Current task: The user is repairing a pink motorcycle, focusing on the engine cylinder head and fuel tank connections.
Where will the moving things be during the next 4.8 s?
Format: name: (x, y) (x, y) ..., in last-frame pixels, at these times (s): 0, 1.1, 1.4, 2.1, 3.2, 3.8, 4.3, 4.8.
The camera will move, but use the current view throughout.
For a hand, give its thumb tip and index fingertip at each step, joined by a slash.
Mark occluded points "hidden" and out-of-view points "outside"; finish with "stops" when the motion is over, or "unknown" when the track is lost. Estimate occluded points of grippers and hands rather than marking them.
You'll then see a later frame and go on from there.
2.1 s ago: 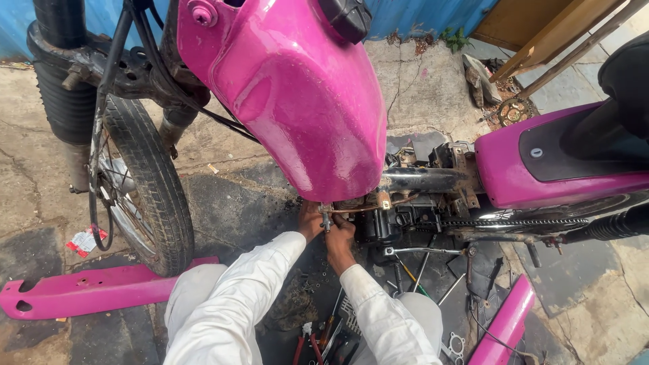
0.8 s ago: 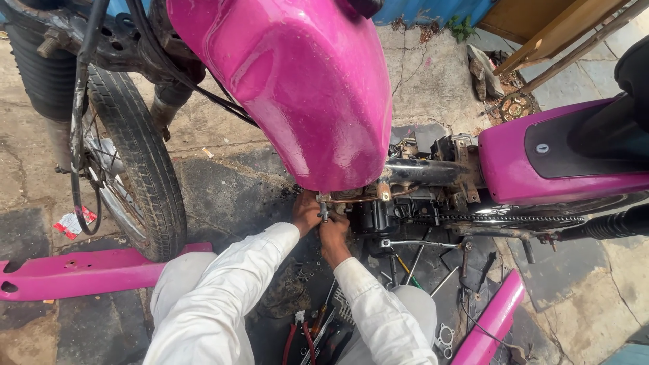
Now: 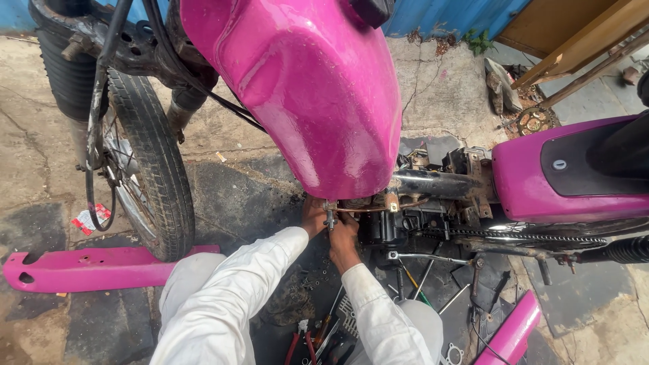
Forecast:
left hand: (335, 204)/(328, 191) (331, 176)/(333, 164) (335, 171)/(338, 159) (337, 179)/(336, 165) (315, 182)/(313, 179) (325, 184)/(324, 179) (291, 194)/(298, 186) unknown
right hand: (333, 212)/(330, 206) (355, 245)/(353, 233) (391, 199)/(403, 176) (374, 201)/(387, 173) (381, 200)/(386, 176) (385, 203)/(387, 177) (386, 193)/(393, 172) (378, 196)/(386, 175)

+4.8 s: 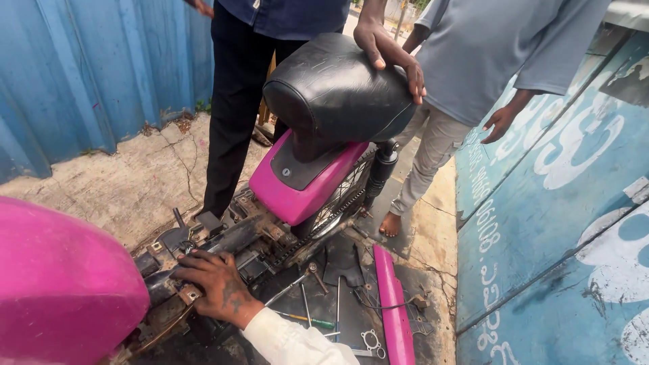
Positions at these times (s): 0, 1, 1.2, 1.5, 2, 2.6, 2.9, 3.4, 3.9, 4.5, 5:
right hand: (183, 300)/(175, 277) (188, 291)/(171, 270) (193, 291)/(174, 271) (188, 292)/(173, 273) (190, 291)/(172, 271) (191, 289)/(172, 270) (182, 290)/(169, 269) (194, 287)/(172, 265) stops

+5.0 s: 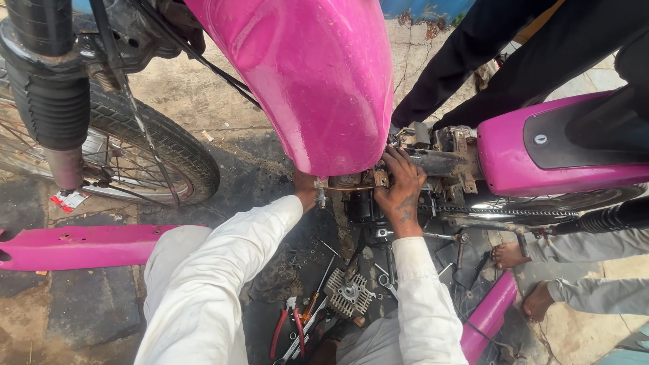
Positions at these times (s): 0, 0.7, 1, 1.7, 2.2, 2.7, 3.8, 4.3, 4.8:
left hand: (322, 169)/(311, 166) (321, 160)/(316, 145) (315, 163)/(315, 151) (314, 168)/(316, 160) (313, 167)/(311, 160) (317, 168)/(317, 161) (324, 166)/(324, 155) (303, 197)/(304, 193) (267, 287)/(268, 274)

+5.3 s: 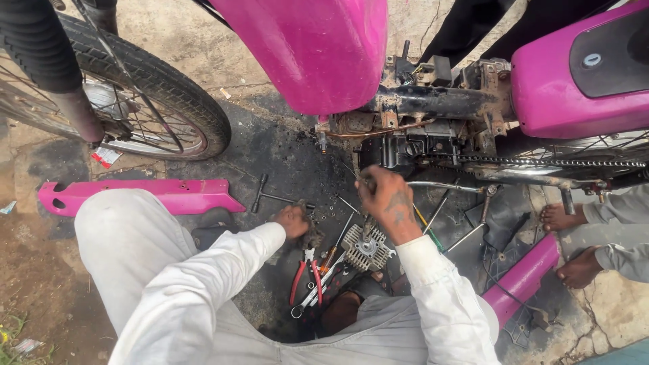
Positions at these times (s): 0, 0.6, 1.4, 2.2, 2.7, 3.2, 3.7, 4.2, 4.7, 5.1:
dirty grey-brown rag: (304, 227) (341, 235) (321, 212) (326, 225) (320, 224) stops
left hand: (305, 224)/(300, 214) (311, 210)/(317, 204) (316, 211)/(317, 195) (310, 184)/(318, 182) (329, 131)/(329, 128) (330, 127)/(330, 116) (328, 131)/(333, 123) (336, 121)/(333, 112) unknown
right hand: (359, 187)/(365, 178) (351, 213)/(362, 212) (334, 212)/(329, 191) (356, 213)/(358, 205) (390, 143)/(413, 91) stops

